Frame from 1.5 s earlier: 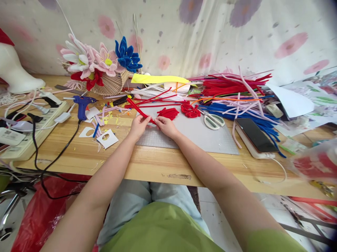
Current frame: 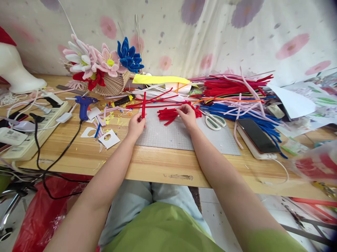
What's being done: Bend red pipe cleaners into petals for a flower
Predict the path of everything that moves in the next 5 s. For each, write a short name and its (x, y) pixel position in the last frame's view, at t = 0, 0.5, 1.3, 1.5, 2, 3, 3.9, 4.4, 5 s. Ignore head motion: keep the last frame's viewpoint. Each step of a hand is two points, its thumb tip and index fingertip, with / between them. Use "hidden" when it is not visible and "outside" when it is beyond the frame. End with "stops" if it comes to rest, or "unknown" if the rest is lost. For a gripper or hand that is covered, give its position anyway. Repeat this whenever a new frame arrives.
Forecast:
long folded red pipe cleaner petal frame: (144, 108) (139, 112) (147, 114) (146, 114) (148, 115) (147, 112) (140, 115) (139, 118) (141, 116)
short red pipe cleaner piece: (170, 121) (154, 125) (155, 121) (155, 121) (155, 122) (152, 119) (152, 119) (151, 121) hidden
left hand: (146, 119)/(147, 114) (147, 119)/(146, 116) (151, 119)/(149, 119) (151, 119)/(149, 119) (152, 121)/(150, 119) (152, 114)/(150, 116) (149, 113)/(145, 115) (150, 112)/(150, 114) (145, 112)/(142, 118)
right hand: (177, 109)/(179, 110) (156, 120)/(158, 114) (159, 116)/(161, 110) (159, 116)/(160, 110) (159, 115)/(160, 109) (154, 124)/(151, 113) (152, 122)/(151, 115) (154, 119)/(154, 121) (163, 116)/(163, 115)

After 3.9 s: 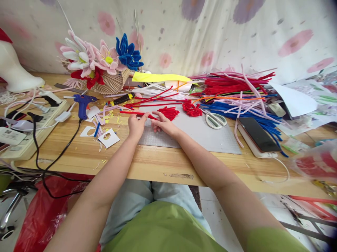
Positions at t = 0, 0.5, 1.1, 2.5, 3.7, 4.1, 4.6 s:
long folded red pipe cleaner petal frame: (140, 114) (139, 117) (141, 115) (138, 114) (145, 118) (151, 105) (152, 106)
left hand: (148, 112)/(144, 114) (150, 111)/(149, 113) (144, 111)/(141, 116) (151, 114)/(149, 113) (155, 120)/(151, 120) (146, 111)/(142, 108) (154, 112)/(154, 116)
right hand: (152, 121)/(151, 114) (154, 118)/(154, 120) (163, 115)/(163, 114) (157, 122)/(161, 122) (161, 125)/(166, 130) (158, 113)/(157, 116) (149, 127)/(153, 132)

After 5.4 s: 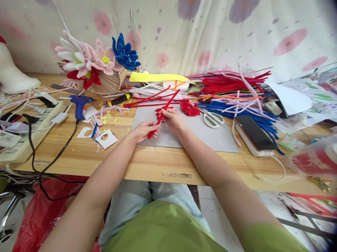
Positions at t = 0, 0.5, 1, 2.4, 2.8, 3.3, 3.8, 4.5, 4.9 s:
long folded red pipe cleaner petal frame: (163, 114) (165, 112) (161, 115) (159, 110) (154, 109) (152, 108) (152, 108) (149, 107) (159, 110)
short red pipe cleaner piece: hidden hidden hidden hidden hidden (157, 120) (156, 123) (156, 121) (168, 120)
left hand: (162, 126)/(158, 127) (162, 123)/(162, 126) (158, 119)/(155, 121) (155, 118)/(152, 119) (154, 117)/(151, 119) (161, 123)/(154, 120) (157, 121)/(153, 119) (153, 117)/(150, 118) (155, 119)/(155, 123)
right hand: (161, 109)/(160, 113) (162, 108)/(161, 111) (167, 102)/(165, 108) (157, 120)/(157, 116) (156, 118)/(156, 115) (158, 116)/(160, 114) (156, 117)/(159, 115) (159, 116)/(161, 115) (178, 104)/(181, 105)

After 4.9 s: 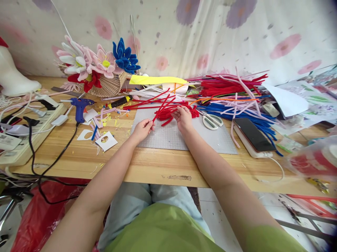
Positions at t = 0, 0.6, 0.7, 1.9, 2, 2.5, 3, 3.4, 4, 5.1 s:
long folded red pipe cleaner petal frame: (158, 112) (162, 117) (162, 115) (163, 115) (162, 113) (146, 111) (142, 113) (141, 114) (141, 112) (138, 116)
short red pipe cleaner piece: (167, 122) (167, 122) (166, 123) (167, 125) (163, 126) (151, 132) (152, 134) (157, 132) (151, 122) (157, 133)
left hand: (154, 122)/(155, 126) (157, 125)/(156, 129) (157, 124)/(156, 128) (161, 124)/(159, 130) (160, 123)/(159, 127) (155, 118)/(150, 119) (150, 115)/(146, 118) (152, 117)/(147, 119) (149, 116)/(144, 117) (147, 114)/(145, 117)
right hand: (177, 107)/(180, 107) (176, 107)/(178, 108) (166, 110)/(169, 112) (161, 108)/(162, 115) (159, 109)/(161, 116) (150, 119)/(154, 120) (150, 124)/(154, 126) (150, 125)/(153, 122) (151, 124)/(154, 126) (151, 126)/(154, 128)

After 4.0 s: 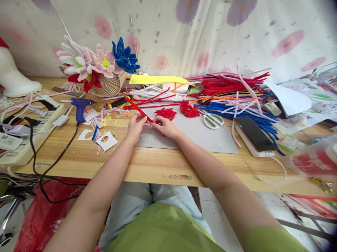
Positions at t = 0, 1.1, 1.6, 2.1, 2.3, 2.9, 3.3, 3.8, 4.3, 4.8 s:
long folded red pipe cleaner petal frame: (141, 111) (138, 115) (133, 115) (138, 112) (137, 112) (137, 111) (133, 112) (144, 110) stops
short red pipe cleaner piece: (151, 122) (157, 133) (154, 131) (154, 130) (154, 130) (152, 121) (147, 120) (152, 129) stops
left hand: (149, 115)/(144, 116) (147, 113)/(145, 116) (139, 109)/(139, 112) (151, 116)/(147, 119) (148, 114)/(145, 118) (151, 116)/(150, 118) (146, 112)/(146, 114) (151, 118)/(148, 117) (151, 118)/(147, 116) (152, 116)/(153, 119)

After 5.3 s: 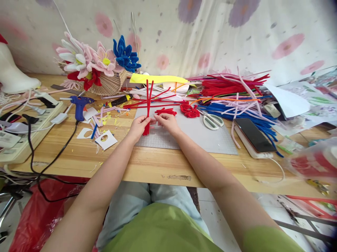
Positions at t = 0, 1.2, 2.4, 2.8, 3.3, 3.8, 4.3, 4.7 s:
long folded red pipe cleaner petal frame: (148, 108) (159, 111) (147, 109) (147, 112) (150, 112) (150, 112) (156, 111) (158, 113)
short red pipe cleaner piece: hidden hidden (168, 124) (172, 124) (156, 126) (162, 128) (164, 120) (168, 113)
left hand: (154, 117)/(153, 120) (158, 117)/(159, 125) (147, 115)/(148, 120) (147, 118)/(150, 120) (151, 116)/(152, 121) (157, 123)/(153, 122) (154, 118)/(155, 123) (156, 120)/(155, 126)
right hand: (153, 115)/(155, 121) (152, 113)/(160, 120) (168, 120)/(171, 119) (167, 121)/(164, 117) (155, 121)/(159, 118) (157, 122)/(158, 118) (167, 112)/(168, 111) (172, 109)/(174, 108)

